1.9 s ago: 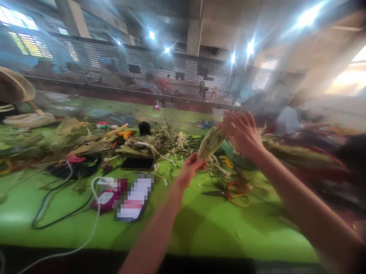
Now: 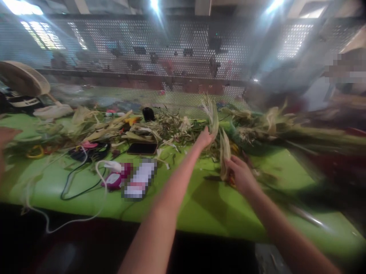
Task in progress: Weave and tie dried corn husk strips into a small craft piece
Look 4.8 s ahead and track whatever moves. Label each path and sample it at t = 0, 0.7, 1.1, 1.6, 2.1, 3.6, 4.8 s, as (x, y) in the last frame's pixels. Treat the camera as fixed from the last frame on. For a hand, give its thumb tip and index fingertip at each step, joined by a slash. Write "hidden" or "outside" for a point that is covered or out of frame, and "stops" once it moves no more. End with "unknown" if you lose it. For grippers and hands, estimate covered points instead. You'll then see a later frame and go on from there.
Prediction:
pale green corn husk bundle: (212, 118) (217, 128) stops
dried corn husk leaf strips: (225, 154) (212, 144) (218, 144) (202, 146) (211, 145) (216, 146) (202, 146)
left hand: (217, 132)/(212, 127) (210, 154)/(206, 155) (209, 154)/(207, 151) (207, 157)/(206, 154) (208, 157)/(206, 156) (192, 145)/(190, 145) (204, 151)/(202, 151)
right hand: (224, 158)/(221, 159) (213, 150)/(217, 149) (215, 152)/(218, 150) (212, 155)/(216, 150) (210, 157)/(212, 157) (214, 154)/(215, 157) (210, 158)/(212, 159)

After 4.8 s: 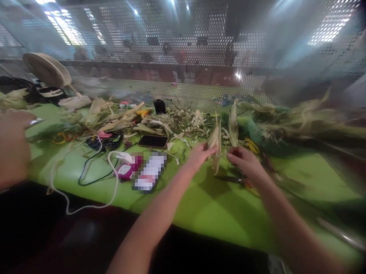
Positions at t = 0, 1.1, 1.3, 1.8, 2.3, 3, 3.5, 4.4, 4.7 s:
dried corn husk leaf strips: (216, 142) (224, 148) (225, 147) (204, 122) (212, 131) (221, 141) (226, 144) (229, 146) (237, 146)
left hand: (219, 148)/(215, 148) (225, 158)/(219, 157) (225, 156)/(219, 158) (212, 141)/(212, 143) unknown
right hand: (225, 156)/(227, 158) (224, 159)/(226, 161) (225, 159)/(226, 161) (232, 154)/(234, 156) (227, 154)/(229, 155) (232, 150)/(233, 149) (224, 154)/(226, 154) (228, 156)/(234, 161) unknown

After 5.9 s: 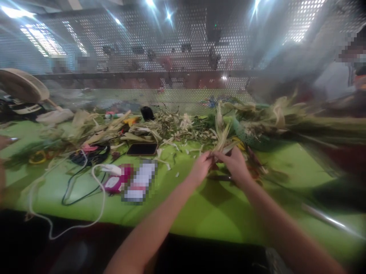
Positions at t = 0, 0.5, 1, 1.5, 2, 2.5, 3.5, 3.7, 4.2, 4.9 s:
dried corn husk leaf strips: (221, 144) (223, 148) (223, 151) (191, 139) (196, 138) (201, 145) (189, 145) (187, 145) (189, 143) (216, 154)
left hand: (216, 157)/(219, 155) (211, 159)/(217, 153) (218, 167)/(222, 152) (198, 142)/(203, 146) (205, 147)/(210, 152) (205, 149)/(206, 157) unknown
right hand: (214, 152)/(219, 149) (216, 152)/(218, 152) (214, 156)/(213, 153) (207, 158)/(205, 158) (204, 163)/(205, 166) (207, 160)/(207, 157) (214, 153)/(213, 150) (208, 166)/(206, 167) (227, 163)/(225, 164) (226, 163)/(225, 153)

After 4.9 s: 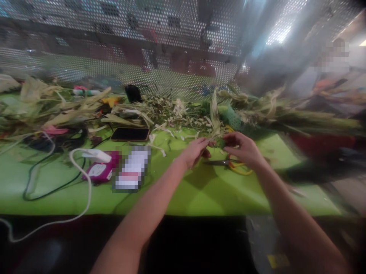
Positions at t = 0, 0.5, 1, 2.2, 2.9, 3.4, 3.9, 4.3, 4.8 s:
dried corn husk leaf strips: (214, 140) (214, 139) (214, 138) (201, 138) (205, 139) (207, 143) (209, 140) (200, 143) (212, 151)
left hand: (210, 140)/(210, 144) (209, 137)/(209, 142) (209, 137)/(209, 143) (201, 134)/(202, 138) (200, 138)/(199, 145) (199, 145)/(199, 150) (207, 139)/(210, 146) (197, 137)/(197, 141) (209, 151)/(209, 155)
right hand: (224, 148)/(223, 139) (235, 139)/(233, 130) (229, 139)/(227, 130) (204, 145)/(202, 138) (211, 143)/(215, 145) (217, 140)/(217, 142) (212, 138)/(211, 140) (205, 150)/(201, 153) (215, 140)/(212, 140)

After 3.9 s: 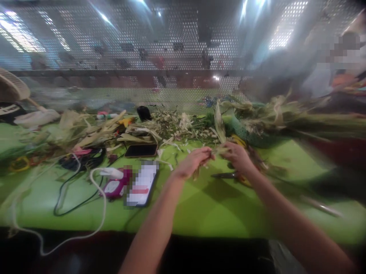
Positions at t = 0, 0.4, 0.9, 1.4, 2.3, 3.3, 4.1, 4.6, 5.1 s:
dried corn husk leaf strips: (214, 153) (205, 156) (218, 163) (207, 154) (210, 152) (209, 155) (209, 161) (210, 158) (206, 164)
left hand: (211, 152)/(215, 159) (202, 149)/(203, 153) (215, 164)/(215, 167) (204, 150)/(203, 153) (207, 149)/(206, 153) unknown
right hand: (217, 150)/(217, 152) (211, 163)/(207, 166) (220, 152)/(217, 152) (213, 159)/(208, 159) (215, 156)/(213, 158) (213, 157)/(210, 158) (210, 157)/(211, 153) (216, 155)/(214, 157) (216, 153)/(212, 151)

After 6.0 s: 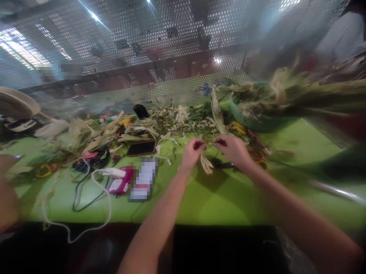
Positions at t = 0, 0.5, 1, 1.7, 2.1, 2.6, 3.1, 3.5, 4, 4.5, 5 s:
dried corn husk leaf strips: (205, 161) (208, 169) (200, 167) (204, 166) (202, 166) (202, 162) (204, 158) (203, 160) (204, 157) (201, 154) (205, 151)
left hand: (207, 145)/(204, 144) (211, 152)/(209, 150) (209, 147)/(207, 146) (206, 149)/(205, 146) (206, 149)/(209, 145) (206, 147)/(208, 145) (207, 147)/(208, 146) (206, 147)/(207, 146) (204, 144)/(204, 143) (199, 142)/(198, 142) (205, 145)/(203, 144)

